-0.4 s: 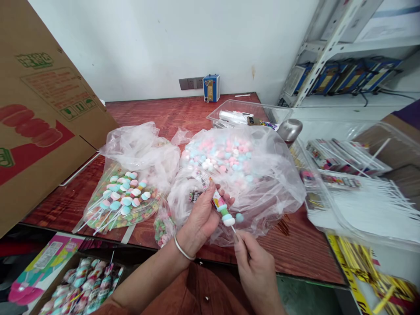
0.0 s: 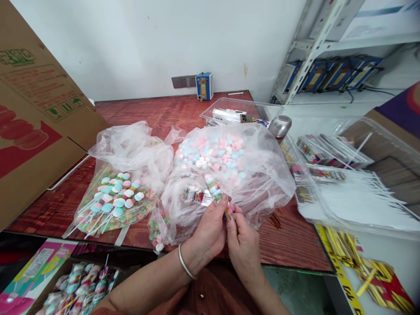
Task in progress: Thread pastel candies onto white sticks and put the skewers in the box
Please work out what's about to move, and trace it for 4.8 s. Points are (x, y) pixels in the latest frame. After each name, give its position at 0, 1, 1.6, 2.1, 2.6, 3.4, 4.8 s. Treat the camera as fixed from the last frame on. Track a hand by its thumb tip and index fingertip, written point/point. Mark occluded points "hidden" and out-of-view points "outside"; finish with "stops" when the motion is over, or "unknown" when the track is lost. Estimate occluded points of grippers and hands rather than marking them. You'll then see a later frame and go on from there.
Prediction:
pastel candy skewer: (215, 191) (229, 188) (239, 194) (235, 199) (234, 196) (253, 233) (244, 192)
printed clear candy sleeve: (215, 191) (229, 188) (239, 194) (235, 199) (234, 196) (253, 233) (244, 192)
gold twist tie: hidden hidden hidden hidden hidden (254, 210) (243, 212)
left hand: (227, 192)/(229, 200) (239, 206)/(246, 205) (247, 217)/(255, 217) (249, 226)/(249, 227) (238, 213)/(237, 211) (240, 232)/(249, 237) (246, 214)/(244, 211)
right hand: (229, 218)/(223, 222) (240, 211)/(236, 219) (247, 220)/(243, 232) (249, 226)/(238, 236) (283, 205)/(276, 205) (270, 219)/(261, 209) (249, 213)/(246, 219)

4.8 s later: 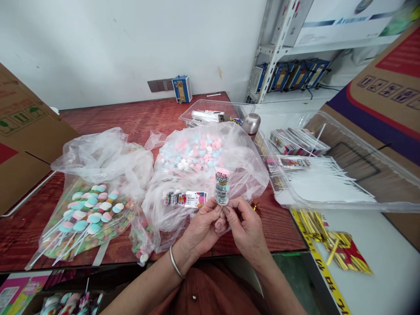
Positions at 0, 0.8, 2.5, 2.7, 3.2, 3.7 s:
pastel candy skewer: (222, 188) (225, 247) hidden hidden hidden hidden
printed clear candy sleeve: (222, 188) (223, 252) hidden hidden hidden hidden
gold twist tie: (222, 207) (234, 214) hidden hidden hidden hidden
printed clear candy sleeve: hidden hidden hidden (184, 199) (180, 198) (194, 190)
left hand: (224, 208)/(224, 206) (222, 224)/(242, 235) (153, 218)/(155, 209) (194, 222)/(200, 220) (199, 204)/(206, 199) (194, 187)/(192, 189)
right hand: (227, 208)/(225, 214) (236, 218)/(242, 228) (235, 218)/(233, 214) (206, 201)/(208, 189) (202, 186)/(195, 186) (206, 191)/(211, 199)

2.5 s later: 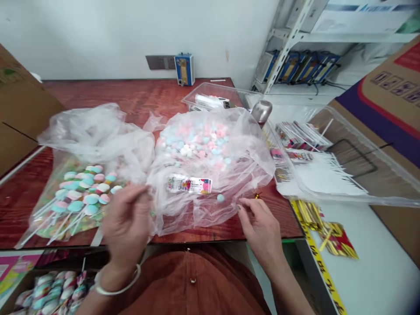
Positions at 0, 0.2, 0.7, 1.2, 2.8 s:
printed clear candy sleeve: hidden (189, 184) (185, 183) (202, 174) outside
left hand: (159, 200)/(162, 191) (200, 206)/(206, 205) (205, 190)/(212, 185) (201, 171)/(198, 175) outside
right hand: (241, 205)/(238, 201) (210, 188)/(212, 176) (209, 172)/(201, 172) (213, 177)/(218, 185) (80, 214)/(83, 217)

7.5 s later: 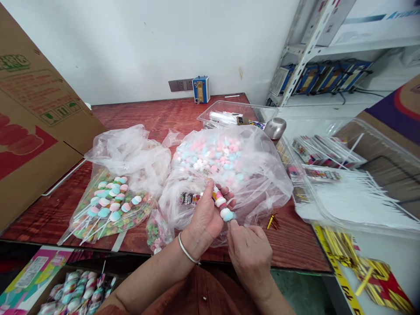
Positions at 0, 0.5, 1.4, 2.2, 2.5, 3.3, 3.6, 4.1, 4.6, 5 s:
printed clear candy sleeve: (215, 191) (212, 185) (213, 186) (213, 183) (214, 185) (219, 186) (222, 183) (229, 185) (238, 194) (240, 195)
pastel candy skewer: (221, 203) (222, 201) (223, 202) (222, 200) (221, 199) (220, 189) (223, 186) (229, 185) (238, 194) (240, 195)
left hand: (213, 180)/(220, 187) (214, 179)/(216, 183) (214, 179)/(221, 186) (218, 178)/(222, 184) (219, 178)/(223, 185) (233, 189)/(236, 190) (240, 198)/(249, 203) (240, 199)/(241, 201) (245, 212)/(247, 219) (248, 217)/(247, 215)
right hand: (230, 227)/(226, 223) (238, 221)/(234, 232) (242, 222)/(235, 234) (236, 228)/(232, 224) (234, 227)/(231, 232) (236, 219)/(230, 223) (236, 215)/(228, 217) (240, 217)/(234, 226) (246, 213)/(243, 225) unknown

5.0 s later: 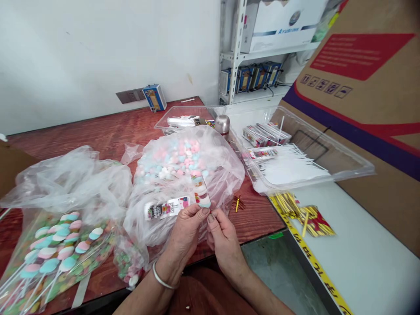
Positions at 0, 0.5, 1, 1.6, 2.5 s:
printed clear candy sleeve: (201, 191) (193, 191) (218, 213) (224, 222) (220, 187)
pastel candy skewer: (201, 191) (193, 191) (218, 213) (224, 222) (220, 187)
gold twist tie: (237, 205) (238, 202) (240, 198) (229, 199) (214, 208)
left hand: (210, 208)/(211, 207) (200, 205)/(200, 203) (196, 214)/(203, 220) (210, 224)/(219, 230) (216, 204)/(215, 207)

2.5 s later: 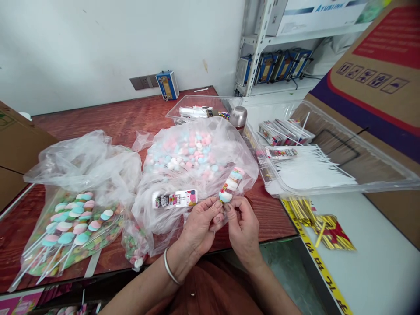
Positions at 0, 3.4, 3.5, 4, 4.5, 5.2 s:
left hand: (226, 202)/(224, 205) (55, 269)/(53, 259) (151, 240)/(159, 229) (173, 185)/(177, 184) (170, 182)/(175, 191) (170, 182)/(177, 182)
right hand: (229, 204)/(227, 210) (191, 192)/(192, 195) (191, 188)/(189, 186) (192, 187)/(193, 188) (198, 185)/(200, 201) (186, 196)/(183, 189)

